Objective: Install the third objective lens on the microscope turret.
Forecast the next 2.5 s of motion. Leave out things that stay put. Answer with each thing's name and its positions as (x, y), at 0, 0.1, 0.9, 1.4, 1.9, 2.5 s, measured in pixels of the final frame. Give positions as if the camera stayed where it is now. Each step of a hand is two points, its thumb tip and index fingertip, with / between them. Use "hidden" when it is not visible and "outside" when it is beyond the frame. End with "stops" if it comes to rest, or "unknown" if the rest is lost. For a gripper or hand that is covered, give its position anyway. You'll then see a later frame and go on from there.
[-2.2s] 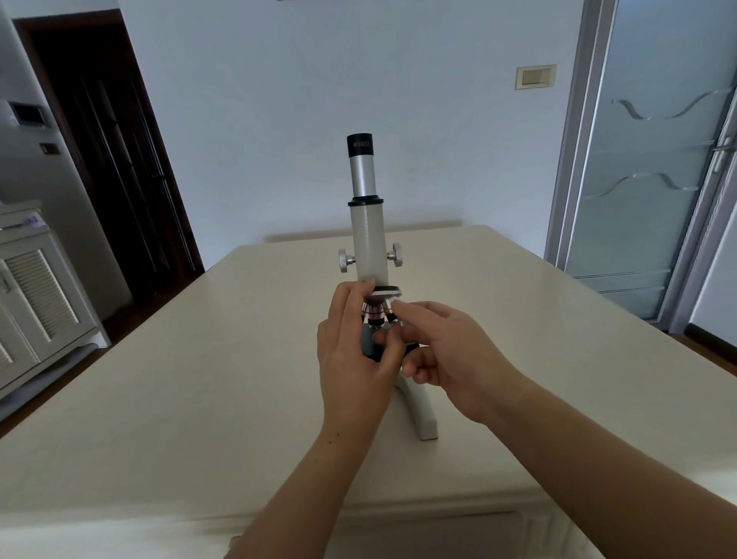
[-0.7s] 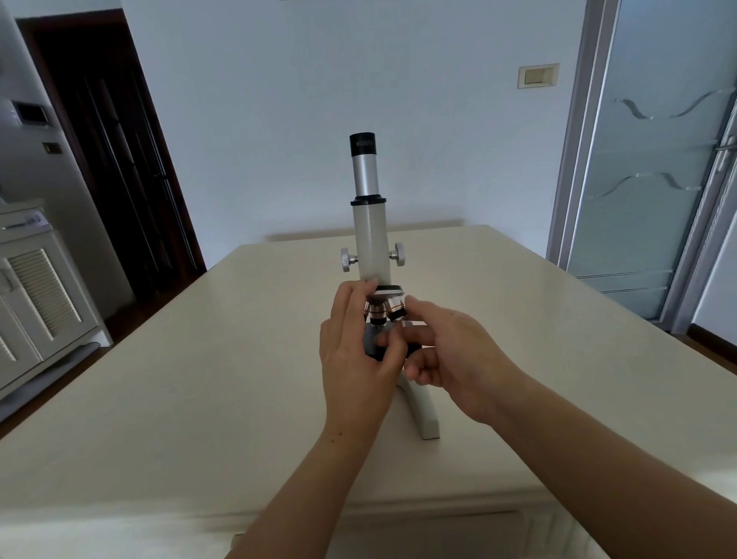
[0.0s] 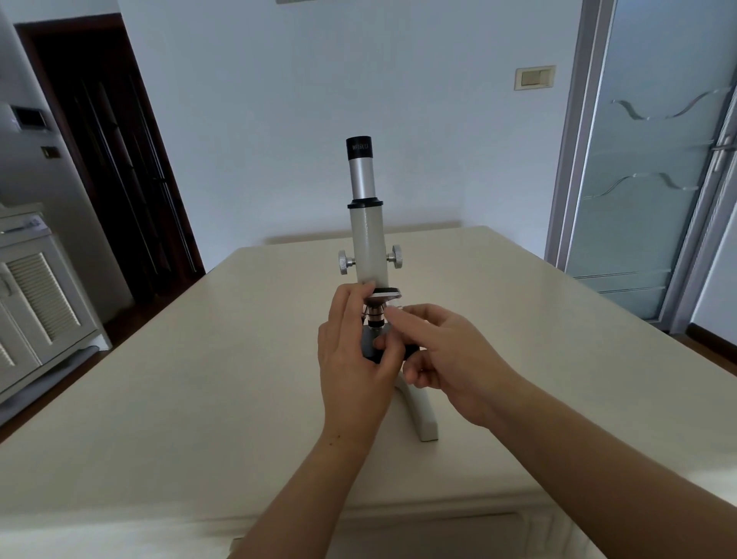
right hand: (387, 307)/(385, 320) (386, 312)/(388, 320) (399, 305)/(381, 327) (391, 309)/(383, 327) (387, 303)/(378, 332) (389, 302)/(378, 333)

